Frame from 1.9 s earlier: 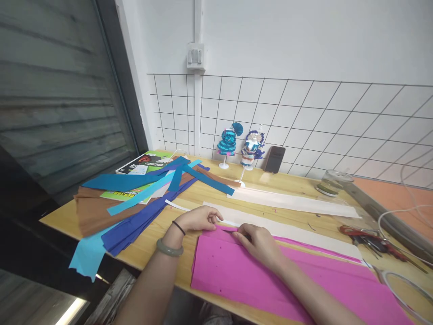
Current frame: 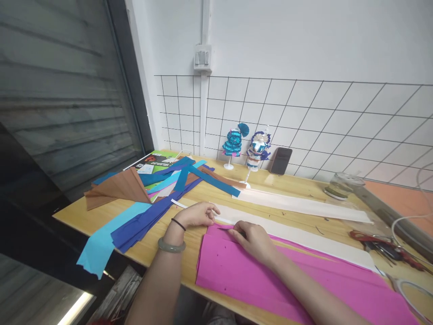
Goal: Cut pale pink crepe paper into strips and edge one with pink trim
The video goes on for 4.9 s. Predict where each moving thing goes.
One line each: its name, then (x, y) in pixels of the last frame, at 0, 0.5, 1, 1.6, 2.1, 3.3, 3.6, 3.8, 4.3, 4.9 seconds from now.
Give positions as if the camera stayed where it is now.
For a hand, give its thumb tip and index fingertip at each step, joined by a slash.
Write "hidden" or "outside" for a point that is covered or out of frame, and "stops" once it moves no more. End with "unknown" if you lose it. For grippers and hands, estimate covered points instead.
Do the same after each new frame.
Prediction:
scissors: (230, 230) (229, 229) (224, 227) (221, 227) (221, 225) (217, 225) (253, 231) (342, 251) outside outside
narrow bright pink paper strip: (291, 243) (289, 242) (287, 241) (285, 241) (285, 240) (284, 240) (287, 238) (273, 232) (281, 236) (297, 240)
left hand: (212, 225)/(220, 217) (212, 225)/(219, 216) (212, 223)/(220, 211) (211, 222)/(219, 212) (210, 222)/(218, 212) (212, 219)/(217, 212) (217, 213)/(218, 208) (220, 214)/(218, 209) (226, 218)/(220, 214) (236, 211)/(232, 215)
right hand: (232, 229)/(237, 238) (231, 228)/(237, 238) (226, 227)/(232, 236) (224, 226)/(229, 235) (222, 225)/(229, 235) (217, 226)/(222, 232) (249, 235)/(251, 235) (336, 254)/(330, 249) outside (288, 221)/(275, 215)

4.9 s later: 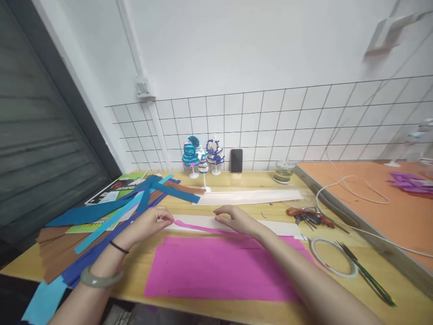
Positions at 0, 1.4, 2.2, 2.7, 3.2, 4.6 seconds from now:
bright pink crepe paper sheet: (227, 268) (194, 251) (116, 216) (99, 230) stops
narrow bright pink paper strip: (227, 232) hidden hidden (239, 257) (246, 267) (210, 263)
left hand: (173, 221)/(174, 225) (173, 242)/(173, 244) (108, 217)/(103, 210) (213, 258)/(228, 257) (183, 281)/(185, 283) (152, 251)/(147, 261)

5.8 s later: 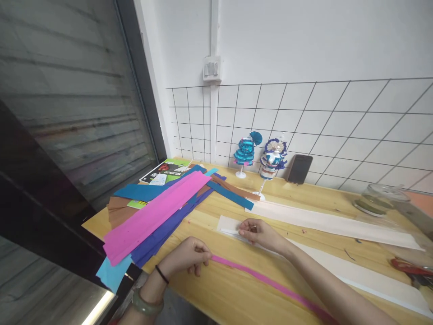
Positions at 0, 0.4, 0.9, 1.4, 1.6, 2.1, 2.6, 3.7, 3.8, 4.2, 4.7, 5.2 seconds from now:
narrow bright pink paper strip: (271, 283) (275, 284) (281, 284) (286, 277) (281, 274) (231, 239) (222, 232) (220, 229) (220, 229) (221, 230) stops
white tape backing strip: (233, 232) (249, 240) (255, 243) (266, 247) (260, 237) stops
left hand: (216, 255)/(209, 265) (219, 252)/(214, 261) (224, 241)/(217, 249) (228, 232)/(222, 239) (225, 232)/(222, 239) (225, 234)/(222, 242) (221, 230)/(218, 236) (219, 223)/(218, 227) (220, 225)/(217, 229) (217, 227)/(214, 231) stops
right hand: (240, 232)/(242, 233) (261, 243)/(265, 252) (273, 247)/(279, 259) (294, 255)/(299, 268) (274, 248)/(269, 236) (232, 238)/(241, 253) (225, 232)/(229, 243) (225, 228)/(229, 236) (224, 228)/(228, 237) (229, 230)/(226, 234) (231, 231)/(227, 233) (232, 236)/(227, 233)

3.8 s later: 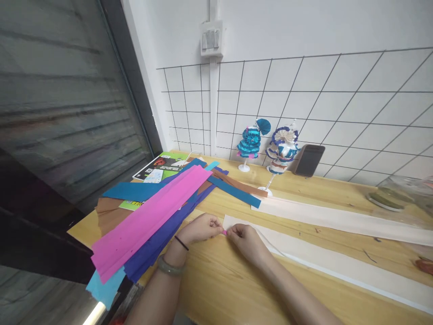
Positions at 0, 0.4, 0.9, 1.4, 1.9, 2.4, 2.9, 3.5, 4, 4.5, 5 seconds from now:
narrow bright pink paper strip: (225, 233) (226, 233) (227, 235) (228, 236) (228, 236) (229, 234) (229, 234) (229, 233) (229, 233) (230, 233) (237, 236)
white tape backing strip: (269, 242) (269, 242) (269, 242) (269, 242) (269, 242) (269, 242) (269, 242) (269, 242) (269, 242) (269, 242) (241, 228)
left hand: (225, 229)/(221, 232) (221, 230)/(218, 234) (219, 230)/(217, 235) (219, 232)/(217, 236) (220, 232)/(216, 236) (220, 228)/(215, 233) (221, 228)/(216, 233) (221, 228)/(216, 233) (220, 228)/(216, 228) (225, 222)/(226, 220) (231, 231)/(235, 232)
right hand: (230, 232)/(235, 241) (235, 233)/(232, 238) (237, 235)/(233, 236) (239, 240)/(233, 236) (239, 240)/(233, 230) (240, 237)/(234, 227) (240, 238)/(234, 227) (240, 237)/(234, 227) (240, 237)/(234, 227) (240, 237)/(234, 227) (239, 232)/(234, 230)

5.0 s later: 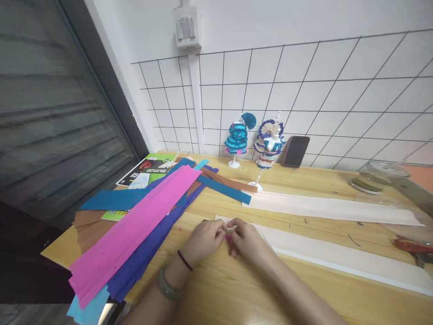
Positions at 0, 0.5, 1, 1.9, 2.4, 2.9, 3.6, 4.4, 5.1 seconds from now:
narrow bright pink paper strip: (228, 237) (263, 259) (266, 258) (264, 250) (288, 263) (291, 264) (240, 241) stops
white tape backing strip: (232, 228) (237, 235) (243, 240) (249, 243) (273, 249) (279, 247) (245, 249) stops
left hand: (222, 233)/(227, 233) (222, 235)/(229, 236) (223, 235)/(229, 239) (225, 237)/(232, 234) (225, 239)/(232, 235) (223, 239)/(232, 235) (225, 240)/(231, 233) (228, 240)/(229, 233) (231, 236)/(226, 230)
right hand: (230, 233)/(225, 231) (242, 228)/(238, 230) (243, 231)/(247, 239) (263, 241)/(269, 249) (291, 248)/(303, 263) (304, 241)/(302, 242) (251, 248)/(245, 238) (252, 242)/(259, 254) (257, 242)/(264, 253)

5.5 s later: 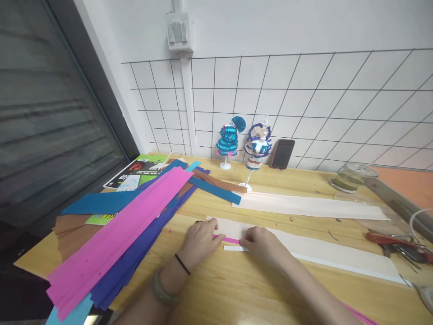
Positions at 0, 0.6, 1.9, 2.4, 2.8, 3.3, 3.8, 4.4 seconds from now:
narrow bright pink paper strip: (231, 240) (232, 241) (274, 266) (282, 266) (296, 272) (300, 274) (257, 249) (262, 246)
white tape backing strip: (235, 248) (235, 248) (251, 248) (267, 249) (285, 253) (311, 268) (358, 272) (358, 272)
left hand: (221, 236)/(216, 231) (218, 233)/(216, 229) (240, 243)/(246, 245) (241, 242)/(246, 246) (241, 242)/(245, 244) (242, 241)/(245, 244) (243, 242)/(246, 244) (243, 242)/(247, 241)
right hand: (246, 241)/(253, 251) (249, 242)/(251, 248) (260, 248)/(261, 252) (281, 251)/(289, 261) (302, 254)/(311, 266) (330, 263)/(333, 271) (263, 253)/(266, 264) (278, 247)/(285, 260)

